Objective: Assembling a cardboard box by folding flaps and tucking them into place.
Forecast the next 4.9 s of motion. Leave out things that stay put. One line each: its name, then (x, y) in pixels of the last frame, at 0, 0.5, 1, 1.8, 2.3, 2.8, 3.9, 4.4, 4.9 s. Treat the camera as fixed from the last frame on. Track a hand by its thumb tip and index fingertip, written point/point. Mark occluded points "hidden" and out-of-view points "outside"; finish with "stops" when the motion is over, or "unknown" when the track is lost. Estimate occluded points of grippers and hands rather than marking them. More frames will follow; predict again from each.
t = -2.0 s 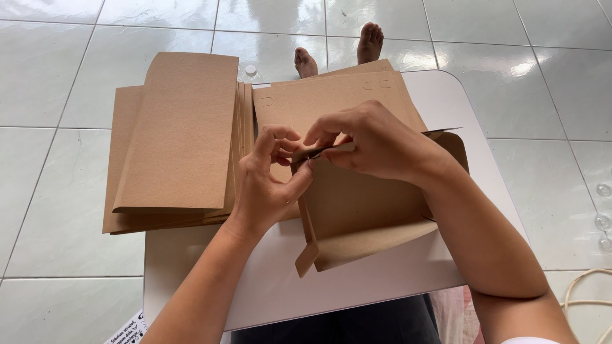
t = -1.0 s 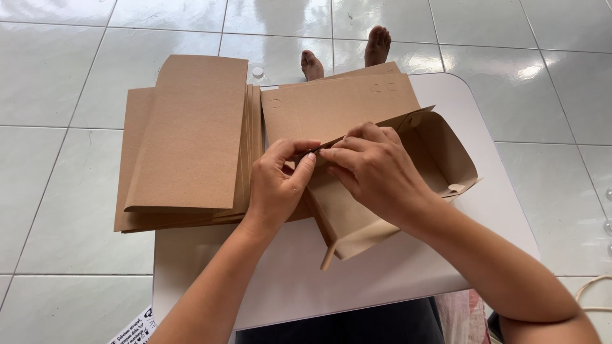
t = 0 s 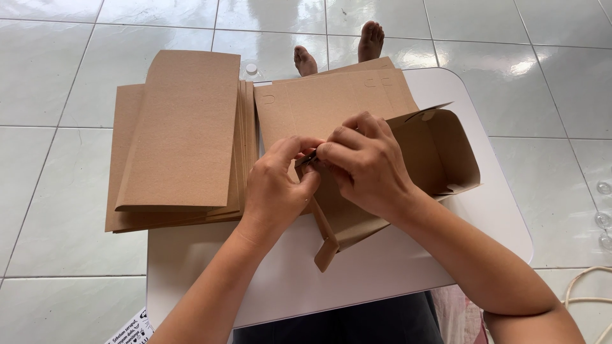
brown cardboard box: (387, 177) (398, 173) (393, 166) (392, 170) (393, 170) (392, 170) (389, 164) stops
left hand: (312, 170)/(321, 147) (321, 178)/(322, 164) (332, 174)/(326, 157) (326, 173)/(325, 161) (324, 182)/(328, 174) (326, 190)/(325, 177) (340, 176)/(336, 149) (321, 174)/(330, 153) (335, 184)/(332, 147)
right hand: (320, 151)/(321, 160) (343, 142)/(338, 153) (336, 174)/(330, 170) (327, 173)/(329, 181) (340, 189)/(338, 190) (338, 180)/(336, 187) (337, 191)/(330, 182) (327, 188)/(325, 179) (329, 186)/(328, 177)

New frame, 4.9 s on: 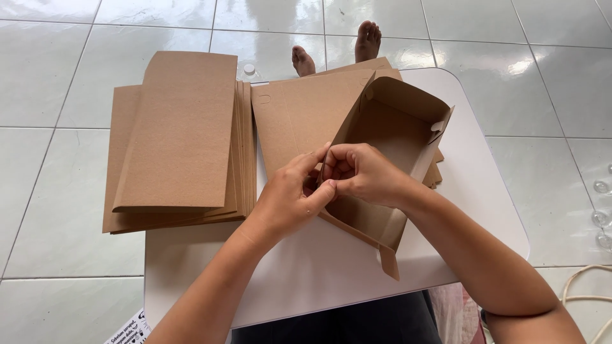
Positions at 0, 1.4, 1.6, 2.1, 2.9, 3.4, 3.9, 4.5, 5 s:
brown cardboard box: (384, 167) (390, 172) (397, 169) (401, 167) (359, 145) (368, 126) (349, 116) (344, 114) (342, 113)
left hand: (332, 185)/(330, 148) (314, 160)/(315, 146) (323, 158)/(320, 148) (332, 178)/(324, 167) (276, 150)/(284, 142) (306, 179)/(332, 176) (301, 159)/(305, 156) (308, 156)/(307, 157) (306, 164)/(305, 170)
right hand: (327, 186)/(326, 178) (319, 188)/(329, 186) (324, 172)/(333, 171) (332, 159)/(340, 161) (363, 250)/(344, 205) (342, 171)/(343, 174) (345, 171)/(342, 176) (333, 170)/(326, 180) (319, 179)/(328, 187)

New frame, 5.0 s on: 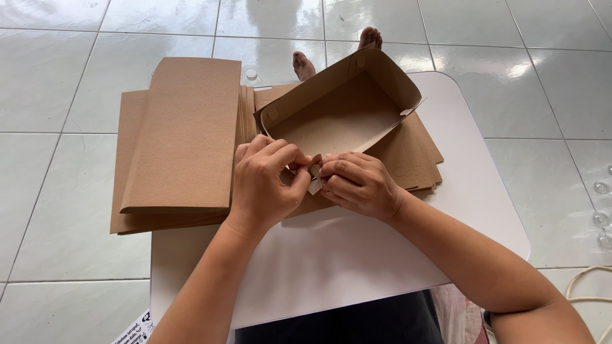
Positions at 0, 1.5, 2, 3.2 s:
left hand: (305, 165)/(303, 170) (307, 166)/(314, 161) (308, 167)/(316, 166) (312, 167)/(322, 164)

